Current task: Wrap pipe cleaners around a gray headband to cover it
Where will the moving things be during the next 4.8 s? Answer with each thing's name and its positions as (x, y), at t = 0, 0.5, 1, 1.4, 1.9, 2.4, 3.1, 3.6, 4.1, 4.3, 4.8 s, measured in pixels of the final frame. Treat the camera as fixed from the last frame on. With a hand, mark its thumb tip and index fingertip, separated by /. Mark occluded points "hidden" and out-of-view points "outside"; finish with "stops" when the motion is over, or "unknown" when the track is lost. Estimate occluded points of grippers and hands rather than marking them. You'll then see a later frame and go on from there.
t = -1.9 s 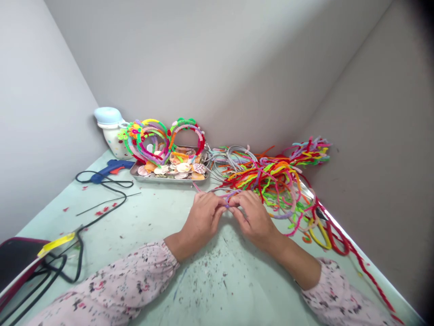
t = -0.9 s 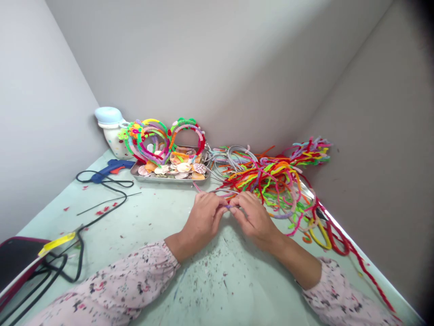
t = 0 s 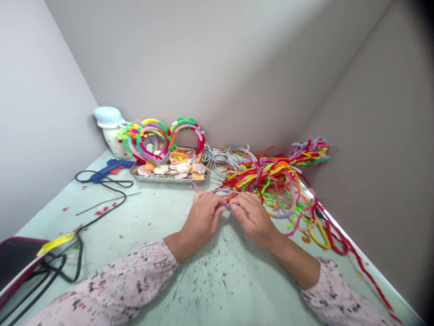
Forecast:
light purple pipe cleaner: (229, 206) (230, 208) (229, 205) (228, 208) (235, 228) (236, 228) (247, 225) (250, 212) (247, 207) (245, 203) (241, 199)
right hand: (233, 205)/(229, 211) (234, 204)/(233, 216) (238, 204)/(234, 198) (233, 208)/(229, 203) (228, 210)/(228, 203) (230, 209)/(227, 203) (231, 209)/(230, 206) (230, 209)/(232, 211) stops

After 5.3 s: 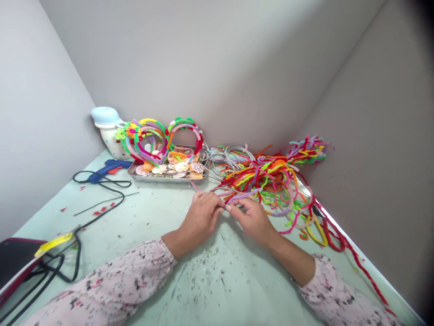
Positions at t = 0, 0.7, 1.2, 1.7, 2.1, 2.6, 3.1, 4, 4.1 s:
light purple pipe cleaner: (238, 197) (230, 193) (228, 195) (225, 201) (224, 204) (225, 205) (224, 205) (225, 197) (226, 196)
left hand: (221, 209)/(225, 210) (221, 204)/(223, 204) (221, 204)/(223, 205) (221, 206)/(223, 206) (220, 205)/(223, 206) (219, 207)/(224, 207) (220, 206)/(223, 206) (217, 200)/(222, 200) (216, 199)/(221, 200)
right hand: (228, 206)/(229, 209) (228, 207)/(226, 202) (228, 206)/(225, 201) (227, 206)/(225, 204) (227, 206)/(226, 204) (226, 207)/(226, 208) (228, 206)/(226, 205) (240, 200)/(235, 197) (236, 203)/(231, 199)

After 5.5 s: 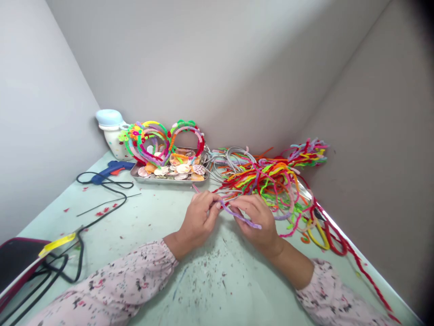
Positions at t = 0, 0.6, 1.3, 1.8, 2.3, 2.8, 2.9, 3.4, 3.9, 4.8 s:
light purple pipe cleaner: (239, 216) (243, 225) (244, 216) (245, 210) (244, 204) (242, 202) (242, 202) (242, 201) (240, 199) (236, 199)
left hand: (220, 204)/(224, 205) (223, 209)/(229, 210) (224, 208)/(228, 208) (224, 208)/(228, 209) (223, 209)/(228, 209) (222, 211)/(227, 210) stops
right hand: (235, 210)/(230, 205) (231, 211)/(227, 209) (230, 211)/(228, 206) (231, 210)/(228, 206) (231, 211)/(230, 208) (229, 212)/(230, 211) (229, 213)/(230, 211) (228, 211)/(229, 210) (229, 211)/(232, 213) (230, 211)/(232, 214)

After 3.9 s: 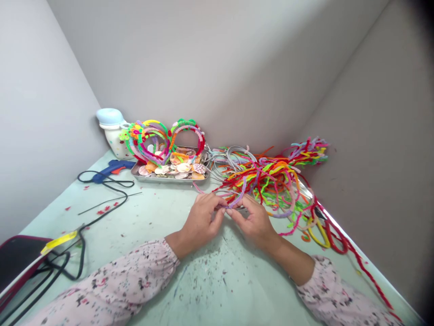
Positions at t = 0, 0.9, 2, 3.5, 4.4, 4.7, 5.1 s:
light purple pipe cleaner: (240, 197) (237, 197) (235, 195) (234, 195) (232, 192) (231, 192) (229, 195)
right hand: (229, 209)/(233, 211) (230, 209)/(232, 212) (232, 205)/(232, 211) (232, 205)/(233, 211) (232, 207)/(228, 204) stops

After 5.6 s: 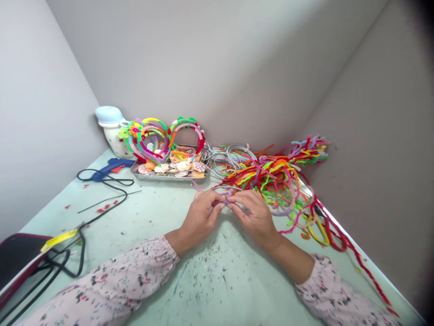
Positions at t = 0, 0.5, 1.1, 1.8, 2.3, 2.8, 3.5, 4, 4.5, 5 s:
light purple pipe cleaner: (227, 196) (227, 198) (226, 199) (226, 202) (226, 204) (227, 205) (223, 194) (226, 196) (228, 198) (228, 202)
left hand: (223, 204)/(226, 204) (222, 205)/(225, 204) (222, 205)/(225, 204) (224, 205)/(225, 206) (224, 206)/(225, 207) (223, 207)/(228, 206) (217, 197)/(221, 195) (215, 195)/(218, 192) (218, 197)/(222, 196) (219, 198)/(223, 195)
right hand: (230, 205)/(227, 201) (230, 204)/(227, 202) (231, 204)/(229, 202) (231, 204)/(229, 204) (232, 204)/(229, 207) (232, 203)/(230, 208) (238, 201)/(235, 193) (230, 209)/(228, 194) (230, 207)/(226, 198) (232, 208)/(226, 211)

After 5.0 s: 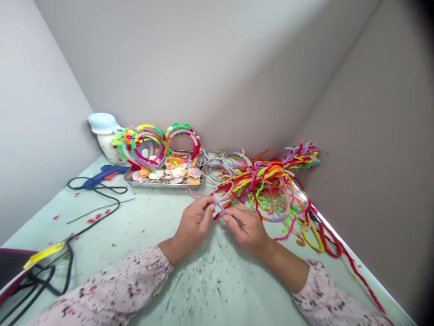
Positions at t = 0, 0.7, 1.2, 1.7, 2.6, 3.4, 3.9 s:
light purple pipe cleaner: (223, 210) (221, 208) (220, 210) (226, 221) (230, 224) (237, 218) (235, 217)
left hand: (214, 206)/(218, 203) (215, 209)/(220, 206) (215, 208)/(220, 206) (215, 209)/(221, 211) (218, 213)/(221, 214) (218, 214)/(224, 215) (218, 212)/(223, 210)
right hand: (226, 216)/(221, 220) (225, 215)/(220, 215) (224, 216)/(221, 222) (233, 209)/(228, 203) (228, 214)/(222, 211) (228, 214)/(224, 209) (226, 213)/(223, 207)

